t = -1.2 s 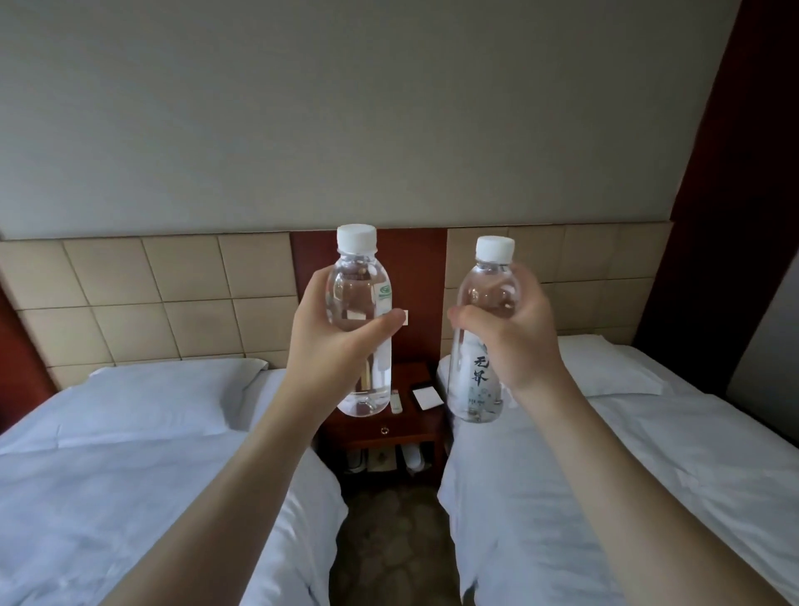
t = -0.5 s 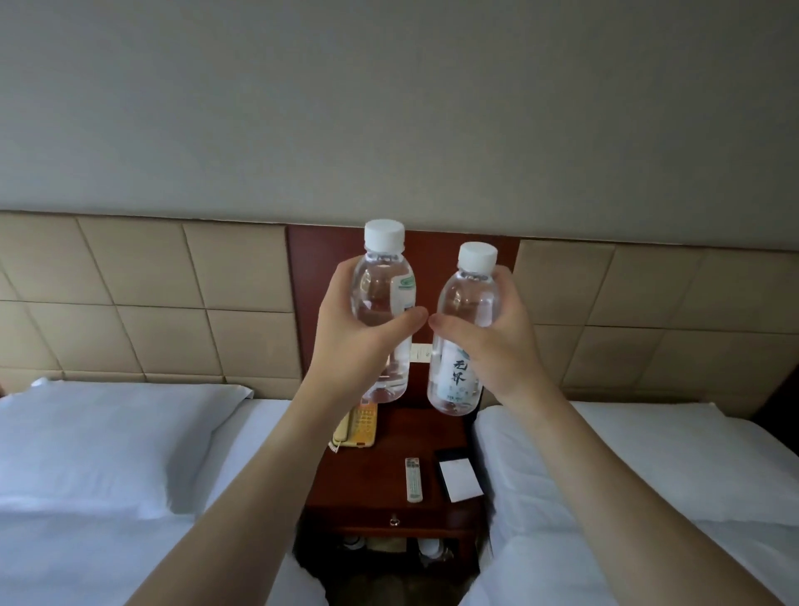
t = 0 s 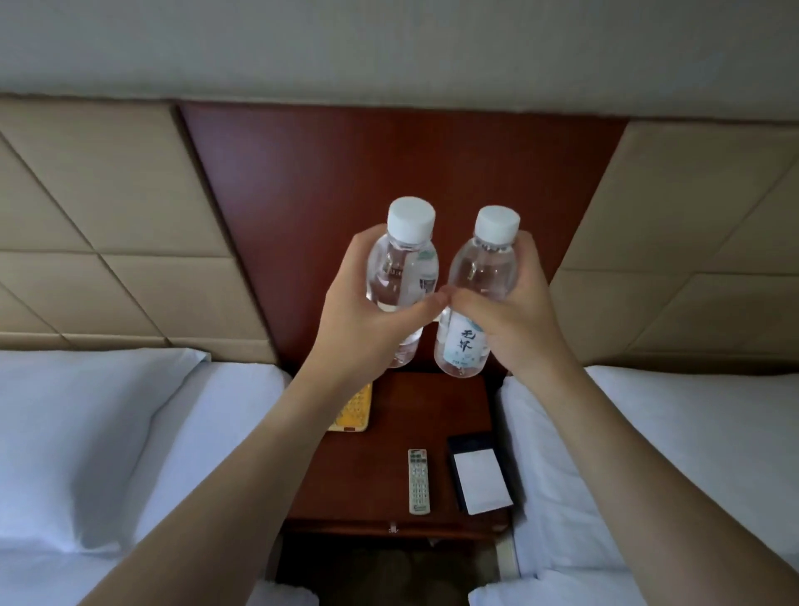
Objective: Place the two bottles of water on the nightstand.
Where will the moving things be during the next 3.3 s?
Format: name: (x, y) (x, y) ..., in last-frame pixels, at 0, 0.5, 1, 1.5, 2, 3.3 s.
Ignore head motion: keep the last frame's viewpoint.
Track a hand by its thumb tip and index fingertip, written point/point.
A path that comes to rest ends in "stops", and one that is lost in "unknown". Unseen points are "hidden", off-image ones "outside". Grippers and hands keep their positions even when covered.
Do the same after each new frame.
clear water bottle with white cap: (402, 285) (397, 404) (398, 402) (402, 372) (402, 364) (403, 359)
clear water bottle with white cap: (477, 294) (427, 408) (427, 405) (425, 373) (425, 365) (427, 360)
left hand: (444, 300)/(409, 242) (413, 407)/(400, 388) (414, 419)/(393, 398) (412, 392)/(402, 376) (412, 381)/(397, 369) (410, 384)/(399, 366)
right hand: (444, 299)/(476, 250) (414, 409)/(423, 389) (416, 426)/(421, 398) (413, 399)/(419, 381) (413, 389)/(419, 373) (416, 386)/(422, 368)

